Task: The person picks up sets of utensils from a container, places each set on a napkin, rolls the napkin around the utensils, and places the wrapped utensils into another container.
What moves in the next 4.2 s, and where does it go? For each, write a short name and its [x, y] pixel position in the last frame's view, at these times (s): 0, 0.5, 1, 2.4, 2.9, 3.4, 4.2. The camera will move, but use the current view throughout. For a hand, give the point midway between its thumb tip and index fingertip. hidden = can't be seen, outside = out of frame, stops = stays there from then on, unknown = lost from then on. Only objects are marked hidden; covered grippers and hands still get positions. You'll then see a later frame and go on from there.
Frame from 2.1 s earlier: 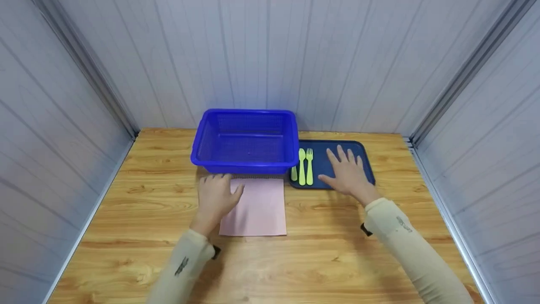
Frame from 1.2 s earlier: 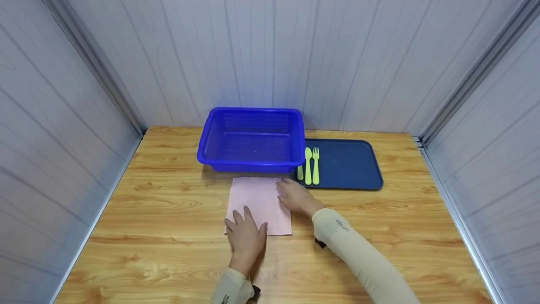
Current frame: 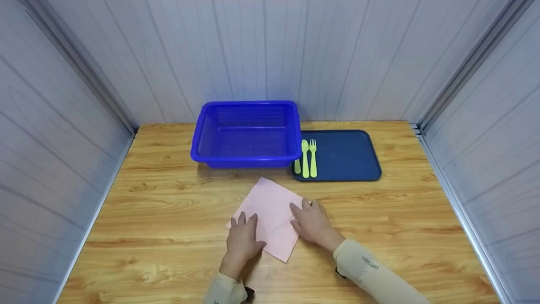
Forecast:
pink paper napkin: [271, 218] [279, 237] stops
left hand: [258, 228] [262, 243] [265, 246] [265, 244] [265, 244] [257, 245] unknown
right hand: [288, 211] [297, 234] [296, 236] [293, 167] [297, 168] [297, 167] [306, 175]

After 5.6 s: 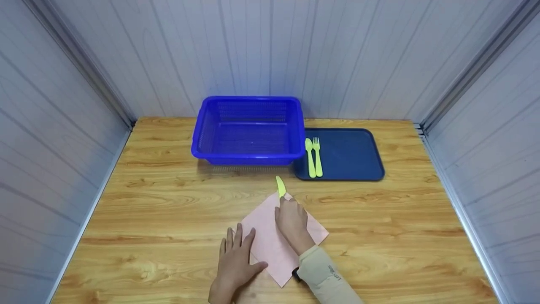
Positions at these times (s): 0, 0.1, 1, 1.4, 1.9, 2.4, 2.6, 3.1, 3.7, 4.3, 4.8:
yellow-green plastic knife: [283, 196] [282, 196] [282, 210] [282, 209] [273, 211] [272, 216] stops
right hand: [278, 205] [277, 206] [276, 219] [276, 219] [268, 219] [267, 226] [266, 225] [301, 193] [310, 163] [309, 168] [308, 172]

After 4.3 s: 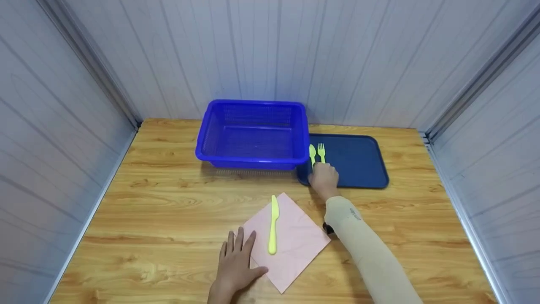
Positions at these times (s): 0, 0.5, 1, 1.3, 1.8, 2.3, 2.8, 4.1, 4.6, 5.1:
yellow-green plastic spoon: [313, 160] [313, 168] [299, 199] [285, 213] [284, 220] stops
yellow-green plastic fork: [322, 160] [322, 160] [322, 160] [322, 160] [322, 160] [322, 160] [322, 160] [323, 160] [324, 161] [327, 172]
right hand: [312, 173] [311, 178] [297, 211] [282, 225] [280, 232] [280, 232] [280, 230] [318, 168] [322, 167] [325, 178]

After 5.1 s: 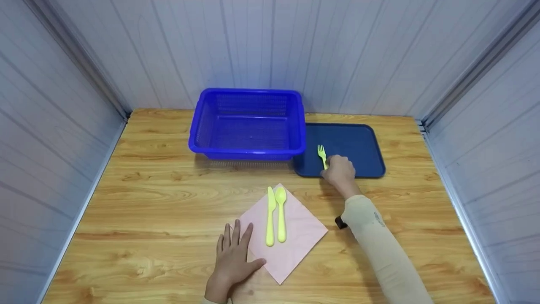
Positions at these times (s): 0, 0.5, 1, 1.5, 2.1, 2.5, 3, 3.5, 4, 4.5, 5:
yellow-green plastic fork: [324, 162] [321, 177] [305, 197] [292, 210] [287, 212] [288, 214] [291, 220] [295, 224] stops
left hand: [256, 240] [256, 240] [256, 240] [256, 240] [256, 240] [256, 240] [261, 242] [262, 251] [265, 253] [264, 246] [269, 235]
right hand: [322, 168] [318, 185] [301, 207] [289, 219] [285, 218] [291, 220] [289, 233] [281, 267] [279, 273] [282, 247] [284, 221]

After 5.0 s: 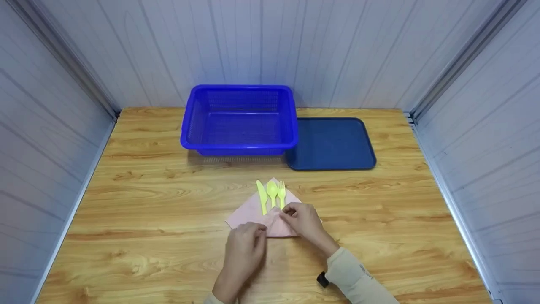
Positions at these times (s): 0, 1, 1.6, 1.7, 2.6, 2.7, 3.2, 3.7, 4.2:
pink paper napkin: [273, 217] [273, 214] [272, 213] [273, 213] [262, 213] stops
left hand: [264, 228] [286, 235] [284, 235] [284, 234] [277, 231] [276, 231] [274, 233] [273, 234] [266, 233]
right hand: [279, 214] [301, 214] [302, 217] [300, 219] [277, 223] [275, 224] [269, 224] [262, 222] [263, 228]

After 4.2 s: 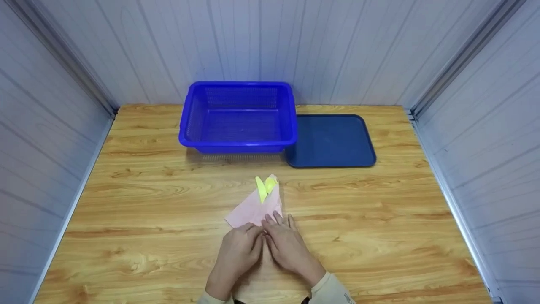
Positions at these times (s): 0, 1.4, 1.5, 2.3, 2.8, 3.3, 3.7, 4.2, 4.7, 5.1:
pink paper napkin: [259, 209] [262, 209] [263, 209] [263, 209] [263, 208] [273, 203] [276, 199] [277, 200] stops
yellow-green plastic knife: [262, 200] [262, 200] [262, 200] [262, 200] [262, 200] [262, 200] [278, 181] [277, 181] [273, 181] [272, 181]
yellow-green plastic spoon: [269, 191] [269, 191] [269, 191] [269, 191] [269, 191] [269, 191] [286, 182] [283, 183] stops
yellow-green plastic fork: [284, 196] [284, 196] [284, 196] [284, 196] [284, 196] [284, 196] [302, 180] [297, 180] [292, 180] [291, 180]
left hand: [265, 230] [280, 215] [279, 214] [236, 211] [241, 212] [267, 208] [277, 208] [278, 206] [279, 210] [282, 211]
right hand: [262, 226] [270, 217] [269, 215] [264, 213] [265, 212] [269, 208] [273, 214] [279, 206] [286, 207] [289, 207]

